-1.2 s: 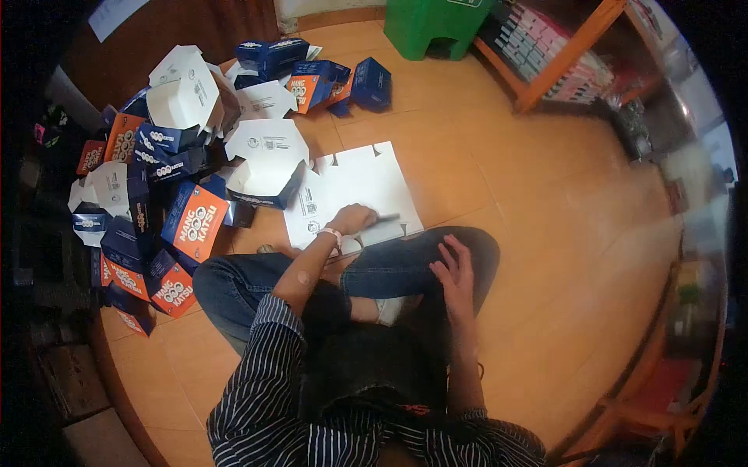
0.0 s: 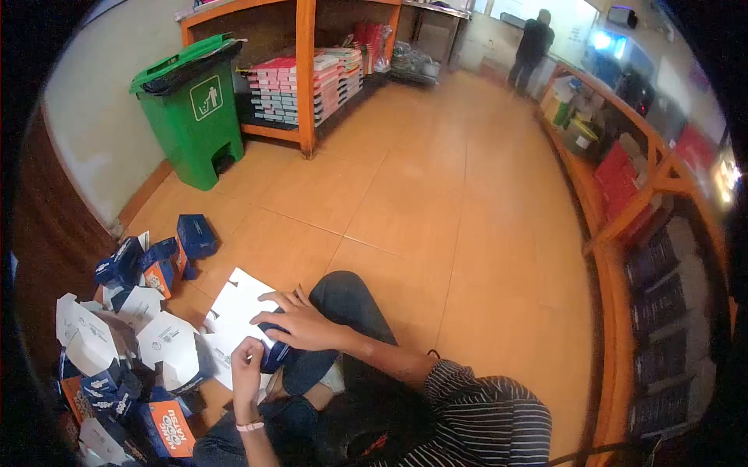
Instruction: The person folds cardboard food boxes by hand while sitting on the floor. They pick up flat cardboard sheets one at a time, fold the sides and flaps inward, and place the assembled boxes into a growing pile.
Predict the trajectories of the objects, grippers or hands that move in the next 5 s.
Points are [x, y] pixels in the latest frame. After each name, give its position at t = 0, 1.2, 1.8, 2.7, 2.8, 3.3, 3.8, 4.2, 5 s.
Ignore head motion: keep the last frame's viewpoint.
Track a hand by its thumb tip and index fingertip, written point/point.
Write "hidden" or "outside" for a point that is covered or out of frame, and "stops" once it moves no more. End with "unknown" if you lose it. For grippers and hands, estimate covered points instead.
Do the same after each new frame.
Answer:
navy and orange cardboard food box with white inside: [248, 327] [222, 360] [212, 295] [245, 371] [248, 375] [236, 368] [215, 352] [43, 345] [89, 345]
flat white cardboard box sheet: hidden [174, 392] [174, 392] [174, 392] [174, 392] [174, 392] [174, 392] [174, 392] [229, 334]
left hand: [263, 343]/[268, 352] [215, 360]/[189, 355] [249, 374]/[205, 344] [249, 391]/[253, 389] [247, 390]/[246, 384] [233, 395]/[225, 388] [245, 389]/[231, 375] [157, 347]/[131, 337] [263, 337]/[264, 332]
right hand: [272, 335]/[260, 325] [270, 317]/[271, 317] [284, 285]/[271, 285] [269, 354]/[260, 347] [261, 364]/[253, 352] [256, 357]/[262, 354] [247, 361]/[251, 355] [262, 357]/[248, 321] [297, 340]/[290, 313]

